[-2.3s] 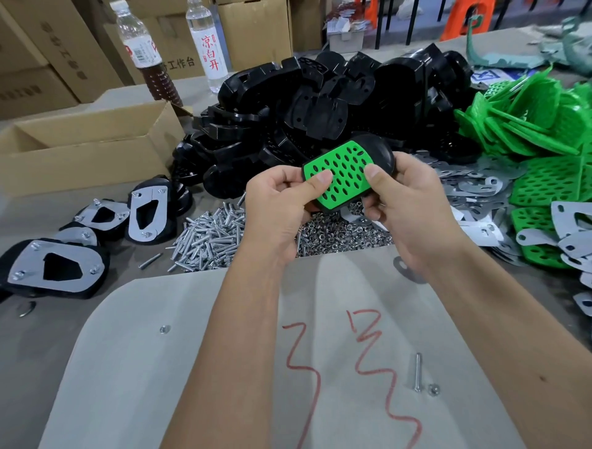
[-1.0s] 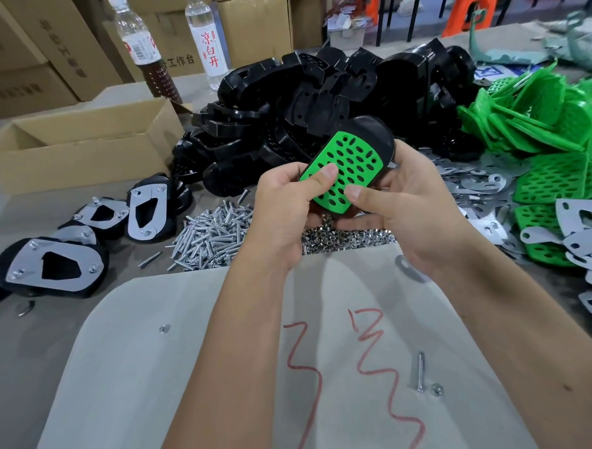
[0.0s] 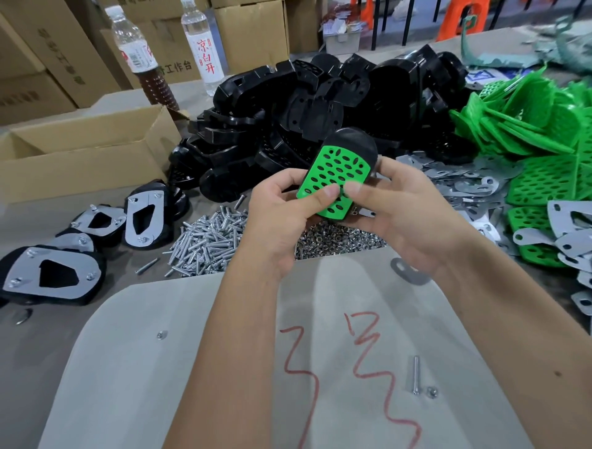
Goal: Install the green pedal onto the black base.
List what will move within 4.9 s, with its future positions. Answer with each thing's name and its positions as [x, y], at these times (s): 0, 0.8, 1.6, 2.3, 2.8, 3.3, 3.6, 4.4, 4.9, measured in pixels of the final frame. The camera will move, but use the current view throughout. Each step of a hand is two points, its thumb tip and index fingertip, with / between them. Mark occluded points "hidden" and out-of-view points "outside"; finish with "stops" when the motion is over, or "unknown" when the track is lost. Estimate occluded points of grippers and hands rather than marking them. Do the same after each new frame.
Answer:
green perforated pedal plate: [334, 181] [347, 160] [338, 190] [340, 187] [339, 191] [333, 197] [340, 197] [339, 207] [309, 206]
black plastic pedal base: [339, 173] [361, 160] [340, 200] [340, 199] [339, 201] [334, 208] [341, 208] [341, 218] [317, 215]
left hand: [335, 194]/[326, 187] [332, 176]/[319, 158] [327, 170]/[325, 161] [330, 181]/[333, 179] [320, 159]/[334, 171] [318, 164]/[328, 176] [324, 161]/[337, 179] [306, 153]/[309, 200] [246, 155]/[281, 203]
right hand: [347, 189]/[340, 173] [349, 185]/[354, 161] [350, 182]/[352, 164] [355, 180]/[348, 168] [353, 184]/[350, 157] [349, 165]/[333, 177] [355, 159]/[345, 179] [349, 157]/[357, 199] [308, 174]/[338, 214]

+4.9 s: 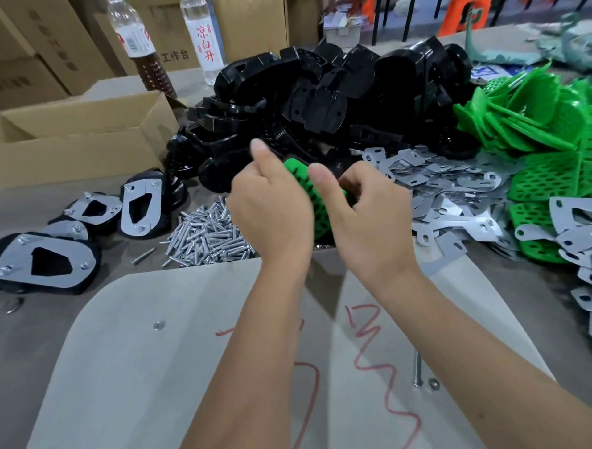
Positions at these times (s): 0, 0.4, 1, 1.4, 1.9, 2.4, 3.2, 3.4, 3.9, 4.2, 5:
green perforated pedal plate: [313, 196] [297, 193] [304, 189] [315, 197] [315, 193] [350, 175] [395, 137] [373, 146] [355, 160] [363, 155] [341, 173]
black plastic pedal base: [320, 206] [310, 198] [317, 193] [327, 197] [330, 189] [343, 171] [316, 162] [312, 163] [323, 176] [326, 179] [330, 176]
left hand: [249, 142]/[284, 192] [238, 150]/[280, 195] [244, 132]/[276, 192] [298, 127]/[284, 192] [265, 140]/[296, 180] [332, 165]/[345, 179] [291, 151]/[324, 151] [294, 152]/[322, 151] [302, 160]/[333, 164] [308, 161]/[342, 169] [307, 158]/[333, 167]
right hand: [313, 164]/[341, 205] [310, 185]/[327, 208] [320, 199]/[311, 190] [322, 196]/[317, 192] [328, 191]/[318, 167] [352, 166]/[360, 153] [395, 143]/[408, 115] [372, 151]/[386, 122] [358, 163]/[370, 121] [363, 160]/[379, 120] [341, 176]/[350, 136]

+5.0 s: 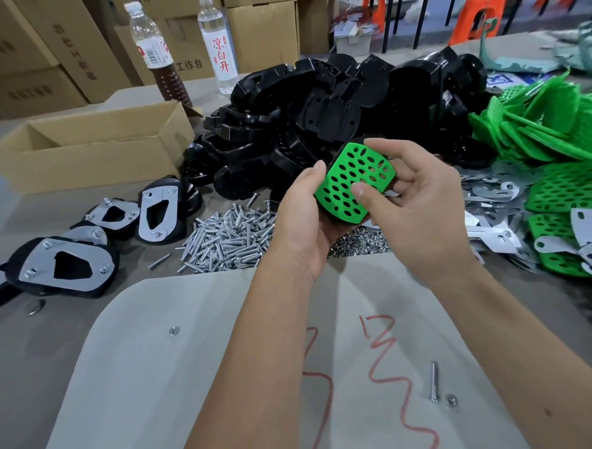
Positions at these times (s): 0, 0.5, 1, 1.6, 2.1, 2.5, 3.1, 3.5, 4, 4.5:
green perforated pedal plate: [355, 182] [369, 180] [370, 180] [377, 161] [370, 162] [358, 176] [353, 166] [362, 165] [356, 167] [362, 166]
black plastic pedal base: [344, 185] [355, 183] [371, 177] [384, 156] [377, 157] [363, 170] [354, 156] [363, 154] [356, 158] [363, 156]
left hand: [321, 167]/[346, 176] [343, 175]/[358, 180] [359, 198]/[355, 177] [363, 183]/[348, 156] [367, 201]/[360, 185] [346, 176]/[347, 181] [345, 173]/[340, 173] [354, 177]/[353, 176] [338, 180]/[348, 179] [343, 177]/[357, 175]
right hand: [356, 186]/[365, 146] [367, 179]/[386, 152] [367, 176]/[401, 162] [381, 167]/[384, 164] [383, 170]/[379, 170] [371, 177]/[366, 174] [369, 174]/[359, 172] [378, 170]/[372, 175] [372, 173]/[357, 171] [380, 171]/[369, 168]

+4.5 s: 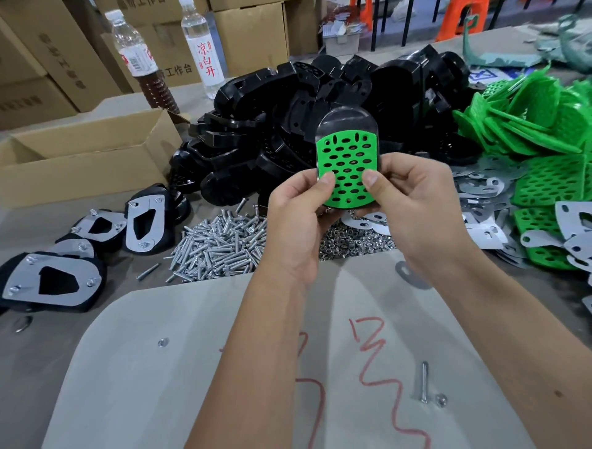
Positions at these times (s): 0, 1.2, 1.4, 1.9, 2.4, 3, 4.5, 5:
green perforated pedal plate: [347, 169] [341, 168] [347, 161] [337, 173] [305, 211] [311, 229] [340, 201] [348, 193]
black plastic pedal base: [347, 158] [341, 160] [346, 154] [336, 164] [301, 203] [307, 222] [330, 201] [338, 197]
left hand: [328, 180]/[342, 177] [320, 166]/[333, 188] [327, 175]/[336, 191] [306, 156]/[318, 177] [264, 141]/[270, 196] [273, 136]/[265, 210] [341, 219]/[335, 195] [345, 210]/[344, 190]
right hand: [364, 172]/[353, 171] [357, 175]/[348, 181] [364, 169]/[352, 176] [354, 183]/[347, 189] [326, 215]/[326, 220] [321, 215]/[322, 224] [365, 159]/[350, 172] [372, 146]/[401, 198]

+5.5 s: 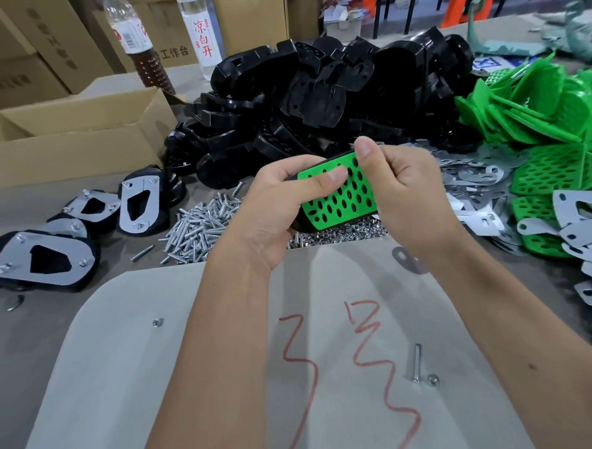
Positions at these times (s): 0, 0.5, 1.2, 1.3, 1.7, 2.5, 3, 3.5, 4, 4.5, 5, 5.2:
green perforated pedal plate: [340, 190] [343, 192] [342, 204] [345, 201] [351, 192] [346, 192] [330, 176] [344, 153] [336, 150] [314, 161] [307, 159] [307, 159]
black plastic pedal base: [332, 193] [334, 196] [335, 211] [338, 208] [344, 199] [339, 200] [322, 187] [321, 183] [316, 175] [309, 173] [303, 170] [303, 171]
left hand: [350, 178]/[342, 180] [341, 180]/[350, 181] [355, 211]/[361, 201] [355, 207]/[363, 193] [365, 198]/[354, 188] [356, 191]/[344, 176] [301, 163]/[314, 170] [309, 204]/[325, 187] [310, 181]/[325, 157] [295, 186]/[311, 158] [285, 186]/[298, 152] [282, 181]/[298, 153]
right hand: [359, 142]/[383, 191] [358, 138]/[390, 189] [347, 143]/[364, 198] [347, 137]/[367, 192] [358, 135]/[378, 186] [353, 144]/[356, 171] [310, 212]/[334, 147] [355, 152]/[348, 183] [334, 161]/[329, 138] [314, 187]/[323, 138] [302, 189]/[322, 127] [306, 186]/[328, 130]

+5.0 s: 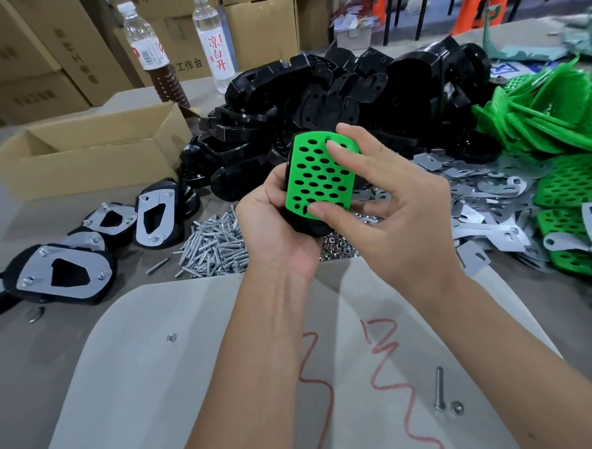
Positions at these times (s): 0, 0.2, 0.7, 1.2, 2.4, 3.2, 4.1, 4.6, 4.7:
green perforated pedal plate: [321, 174] [322, 175] [343, 188] [345, 188] [375, 196] [386, 181] [323, 193] [300, 180] [294, 182]
black plastic pedal base: [317, 185] [317, 186] [338, 197] [341, 196] [364, 200] [373, 180] [313, 187] [296, 174] [291, 177]
left hand: [298, 201]/[312, 167] [296, 196]/[312, 168] [347, 178]/[332, 177] [337, 159]/[336, 174] [354, 200]/[354, 193] [355, 215]/[355, 186] [326, 150]/[312, 165] [313, 177]/[299, 170] [309, 178]/[291, 167]
right hand: [316, 205]/[336, 143] [320, 202]/[343, 145] [358, 170]/[365, 169] [371, 165]/[369, 155] [404, 134]/[421, 194] [430, 129]/[417, 187] [337, 218]/[341, 204] [339, 218]/[348, 218] [332, 233]/[336, 224]

